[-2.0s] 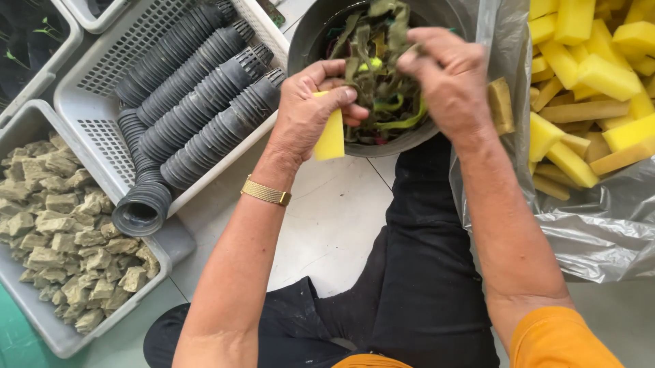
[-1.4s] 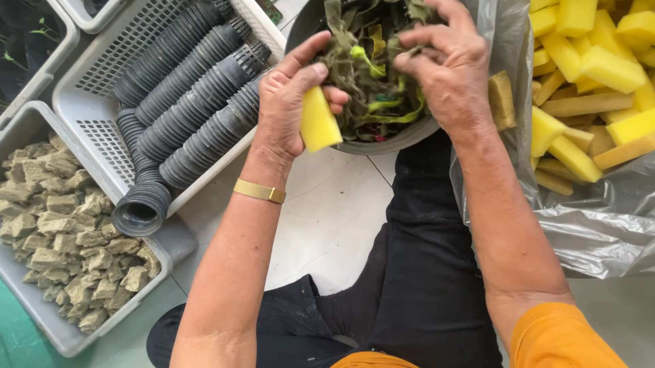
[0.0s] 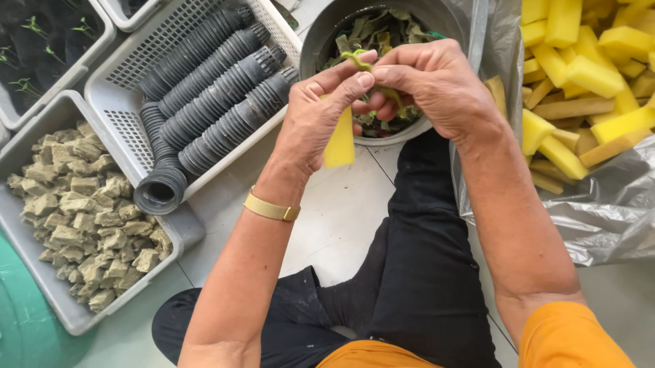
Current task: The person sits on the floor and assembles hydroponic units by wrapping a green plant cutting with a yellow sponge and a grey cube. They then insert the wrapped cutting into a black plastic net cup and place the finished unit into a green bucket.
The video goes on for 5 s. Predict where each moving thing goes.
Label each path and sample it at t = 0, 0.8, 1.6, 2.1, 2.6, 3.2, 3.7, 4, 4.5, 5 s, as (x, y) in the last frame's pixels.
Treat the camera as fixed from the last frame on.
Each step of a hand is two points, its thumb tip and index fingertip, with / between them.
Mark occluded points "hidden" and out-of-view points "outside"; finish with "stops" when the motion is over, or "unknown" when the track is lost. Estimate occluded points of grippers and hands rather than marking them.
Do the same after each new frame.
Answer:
yellow sponge piece: (339, 138) (266, 128) (330, 150) (353, 123) (325, 217) (290, 292) (268, 291) (281, 298) (282, 312) (271, 297)
green strip cutting: (360, 60) (282, 79) (352, 119) (368, 106) (343, 197) (300, 279) (275, 276) (285, 291) (276, 269) (295, 284)
second green strip cutting: (361, 50) (361, 50) (361, 57) (414, 8) (362, 170) (299, 260) (275, 262) (288, 287) (319, 295) (298, 285)
left hand: (366, 76)/(371, 59) (260, 71)/(264, 68) (351, 95)/(358, 95) (369, 75)/(374, 75) (338, 168)/(342, 145) (291, 251)/(297, 247) (266, 249)/(271, 246) (293, 259)/(302, 257) (283, 259)/(292, 242) (286, 269)/(284, 253)
right hand: (382, 62)/(374, 74) (393, 90)/(383, 95) (379, 37)/(372, 30) outside (359, 147)/(354, 166) (306, 256)/(309, 268) (300, 266)/(299, 258) (290, 258)/(284, 247) (322, 255)/(315, 247) (309, 253)/(306, 249)

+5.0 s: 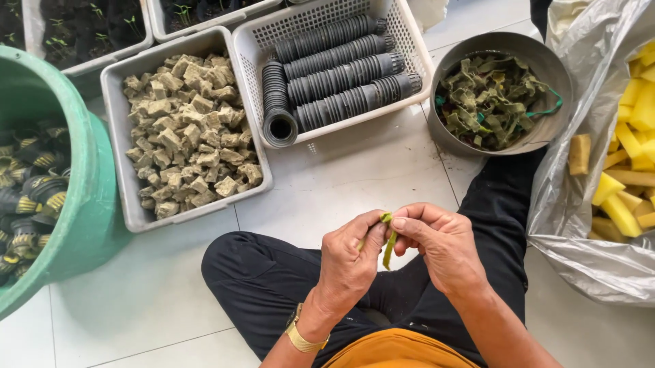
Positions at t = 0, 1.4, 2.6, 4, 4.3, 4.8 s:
yellow sponge piece: (361, 246) (353, 237) (336, 222) (316, 242) (336, 223) (350, 231)
green strip cutting: (389, 240) (381, 232) (379, 244) (345, 212) (371, 224) (382, 233)
second green strip cutting: (390, 242) (382, 234) (383, 252) (347, 214) (371, 226) (382, 233)
left hand: (385, 225)/(385, 212) (376, 217)/(376, 213) (364, 204)/(366, 200) (330, 202)/(336, 195) (363, 213)/(367, 205) (384, 236)/(380, 222)
right hand: (400, 222)/(395, 220) (386, 224)/(383, 218) (378, 253)/(377, 258) (395, 235)/(394, 226) (381, 231)/(373, 214) (393, 217)/(389, 213)

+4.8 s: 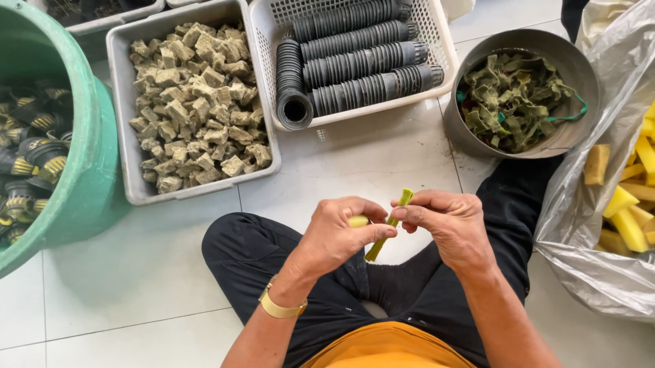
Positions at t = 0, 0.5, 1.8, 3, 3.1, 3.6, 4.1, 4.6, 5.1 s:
yellow sponge piece: (357, 221) (366, 223) (352, 240) (361, 271) (362, 270) (385, 236) (364, 268) stops
green strip cutting: (389, 226) (387, 225) (374, 208) (400, 256) (403, 256) (403, 238) (394, 259) (394, 260) (402, 262)
second green strip cutting: (389, 226) (387, 225) (374, 208) (400, 256) (403, 256) (403, 238) (394, 259) (394, 260) (402, 262)
left hand: (392, 229)/(389, 214) (395, 229)/(393, 219) (369, 195)/(374, 199) (402, 236)/(407, 245) (406, 235)/(409, 246) (402, 237)/(405, 232) (404, 232)/(409, 243) (402, 230)/(409, 242) (404, 236)/(411, 227)
right hand: (402, 210)/(397, 205) (398, 210)/(396, 202) (395, 244)/(392, 246) (418, 232)/(411, 224) (418, 227)/(413, 222) (419, 221)/(416, 213) (417, 235)/(413, 223) (410, 240)/(404, 226) (411, 239)/(404, 226)

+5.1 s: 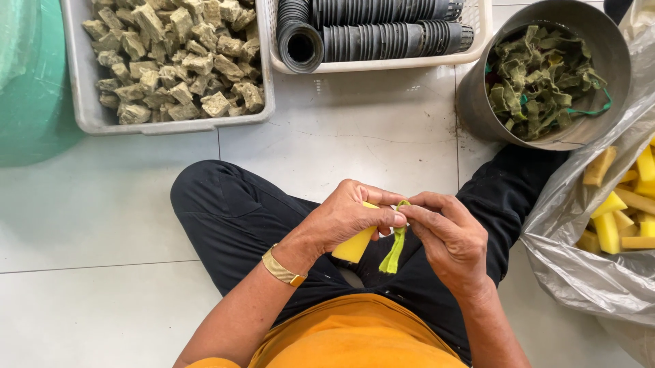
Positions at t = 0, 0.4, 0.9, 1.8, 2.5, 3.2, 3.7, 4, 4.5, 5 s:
yellow sponge piece: (354, 241) (354, 242) (360, 238) (394, 224) (399, 225) (363, 202) (382, 182) (387, 184) (376, 180) (363, 160)
green strip cutting: (396, 242) (389, 242) (388, 237) (398, 239) (400, 243) (414, 253) (377, 216) (380, 215) (376, 219) (362, 188)
second green strip cutting: (396, 242) (389, 242) (388, 237) (398, 239) (400, 243) (416, 253) (377, 216) (380, 215) (376, 219) (362, 188)
left hand: (403, 216)/(408, 206) (404, 205)/(406, 210) (402, 230)/(406, 186) (406, 231)/(426, 199) (410, 229)/(434, 190) (371, 162)/(376, 137) (363, 164)/(371, 132) (376, 188)/(382, 163) (373, 199)/(382, 174) (353, 173)/(355, 151)
right hand: (409, 219)/(407, 205) (410, 219)/(409, 204) (423, 218)/(414, 200) (415, 219)/(414, 212) (422, 218)/(423, 209) (439, 228)/(437, 217) (402, 191)/(400, 181) (399, 191)/(401, 181) (385, 186)/(386, 180) (368, 200)/(361, 192)

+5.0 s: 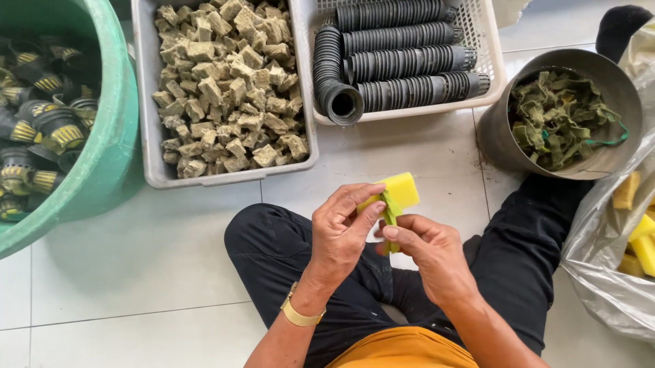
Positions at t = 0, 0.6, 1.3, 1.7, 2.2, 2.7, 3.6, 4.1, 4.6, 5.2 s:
yellow sponge piece: (391, 195) (399, 201) (397, 206) (382, 207) (385, 203) (388, 202) (388, 207) (365, 184) (230, 96) (221, 121)
green strip cutting: (390, 220) (397, 209) (395, 210) (379, 204) (381, 206) (385, 204) (394, 235) (367, 208) (241, 129) (231, 145)
second green strip cutting: (390, 220) (397, 209) (395, 210) (379, 204) (381, 206) (385, 204) (394, 235) (367, 208) (241, 129) (231, 145)
left hand: (382, 207)/(383, 188) (393, 214)/(396, 196) (393, 216)/(396, 198) (377, 208)/(377, 195) (378, 208)/(373, 188) (382, 210)/(377, 189) (392, 211)/(392, 188) (371, 194)/(377, 186) (229, 113)/(223, 100) (223, 132)/(215, 123)
right hand: (396, 231)/(389, 223) (407, 225)/(409, 206) (401, 223)/(401, 210) (389, 227)/(384, 205) (394, 227)/(389, 208) (392, 227)/(390, 208) (403, 209)/(402, 196) (382, 174)/(383, 170) (354, 159)/(355, 155) (318, 142)/(317, 126)

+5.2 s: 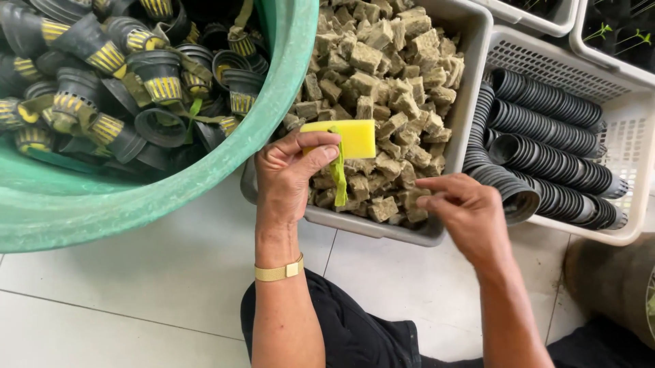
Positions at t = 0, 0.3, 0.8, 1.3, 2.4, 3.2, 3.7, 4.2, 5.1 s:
yellow sponge piece: (341, 139) (357, 141) (354, 141) (351, 141) (352, 136) (351, 160) (357, 153) (349, 144) (366, 140)
green strip cutting: (339, 172) (353, 171) (351, 173) (349, 173) (344, 177) (331, 200) (339, 195) (338, 199) hidden
second green strip cutting: (339, 172) (353, 171) (351, 173) (349, 173) (344, 177) (331, 200) (339, 195) (338, 199) hidden
grey rockwool cube: (384, 209) (384, 209) (402, 213) (411, 182) (349, 125) (322, 154) (346, 146) (368, 141) (393, 144)
grey rockwool cube: hidden hidden hidden hidden hidden hidden (418, 181) (395, 171) (413, 177)
left hand: (335, 151)/(333, 138) (350, 152)/(350, 139) (343, 154)/(343, 140) (342, 153)/(342, 138) (346, 145)/(350, 132) (318, 177)/(319, 153) (337, 168)/(341, 152) (363, 159)/(362, 148) (388, 159)/(391, 149)
right hand: (419, 203)/(420, 182) (405, 219)/(399, 197) (414, 222)/(417, 204) (415, 188)/(416, 175) (414, 178)/(423, 170) (391, 169)/(385, 156) (430, 189)/(433, 165) (400, 188)/(415, 169) (428, 180)/(421, 163)

